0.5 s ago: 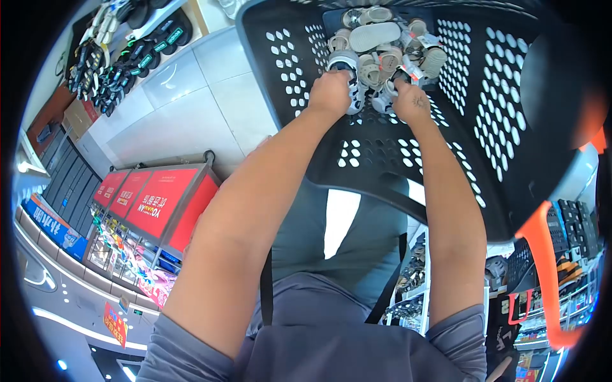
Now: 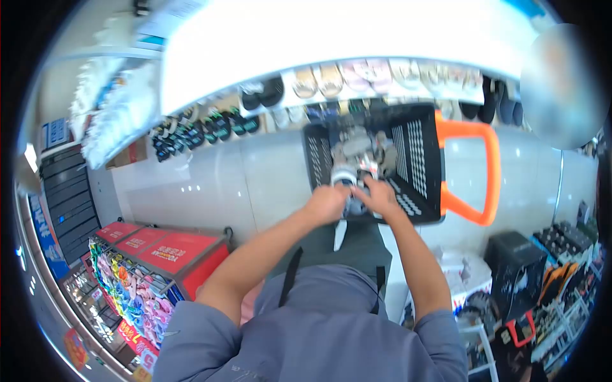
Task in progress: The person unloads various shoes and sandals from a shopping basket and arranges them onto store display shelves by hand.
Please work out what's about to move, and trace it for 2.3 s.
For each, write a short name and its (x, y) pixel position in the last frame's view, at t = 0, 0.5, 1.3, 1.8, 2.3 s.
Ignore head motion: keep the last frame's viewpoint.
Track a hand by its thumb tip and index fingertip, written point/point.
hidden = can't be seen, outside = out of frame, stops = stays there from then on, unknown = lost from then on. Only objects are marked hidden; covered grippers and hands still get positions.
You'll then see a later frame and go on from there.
grey and black child's sandal: (343, 181) (333, 196) (294, 248) (246, 235) (173, 147)
grey and black child's sandal with tag: (362, 188) (361, 201) (354, 248) (292, 243) (187, 140)
left hand: (340, 203)/(347, 194) (367, 266)/(375, 246) (297, 278)/(288, 201) (233, 259)/(250, 192) (161, 156)/(177, 124)
right hand: (352, 191)/(366, 185) (356, 208)/(346, 207) (378, 230)/(375, 223) (304, 253)/(304, 224) (191, 145)/(183, 114)

